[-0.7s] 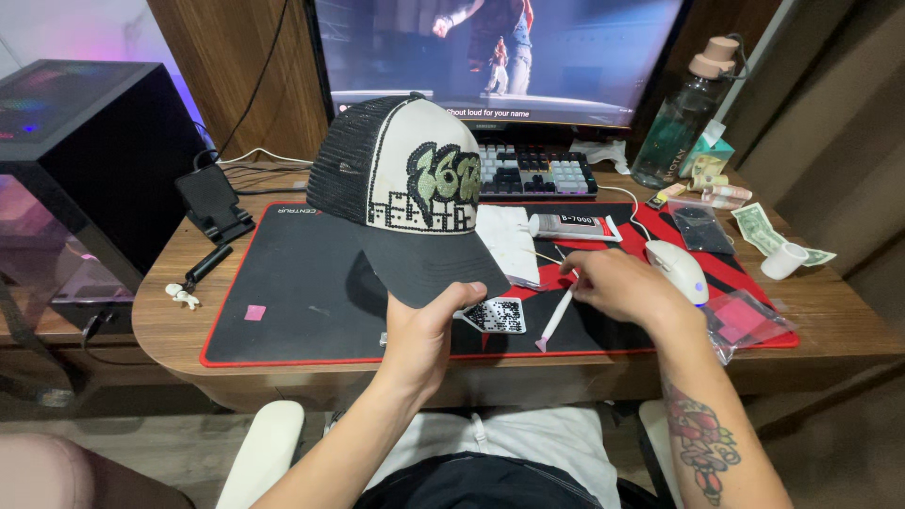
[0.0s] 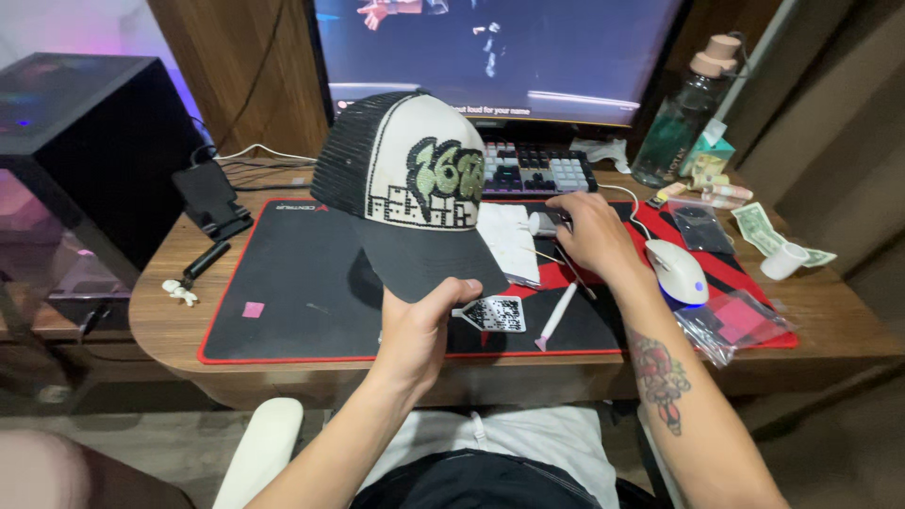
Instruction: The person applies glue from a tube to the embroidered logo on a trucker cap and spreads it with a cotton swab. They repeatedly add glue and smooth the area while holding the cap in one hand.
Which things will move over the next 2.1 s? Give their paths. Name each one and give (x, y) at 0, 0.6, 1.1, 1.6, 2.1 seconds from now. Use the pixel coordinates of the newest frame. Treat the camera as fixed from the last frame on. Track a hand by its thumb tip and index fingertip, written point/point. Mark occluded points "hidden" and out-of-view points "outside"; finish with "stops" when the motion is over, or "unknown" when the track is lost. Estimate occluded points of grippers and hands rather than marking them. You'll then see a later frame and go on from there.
black and white trucker cap: (410, 187) (367, 182) (292, 221) (280, 231) (280, 231)
glue tube: (554, 222) (550, 216) (470, 223) (428, 254) (422, 256)
left hand: (480, 288)/(452, 247) (386, 215)/(355, 213) (237, 244)/(223, 246) (357, 283)/(355, 260) (388, 278)/(388, 262)
right hand: (557, 229)/(549, 205) (546, 234)/(537, 199) (467, 243)/(450, 206) (435, 267)/(413, 242) (429, 274)/(408, 251)

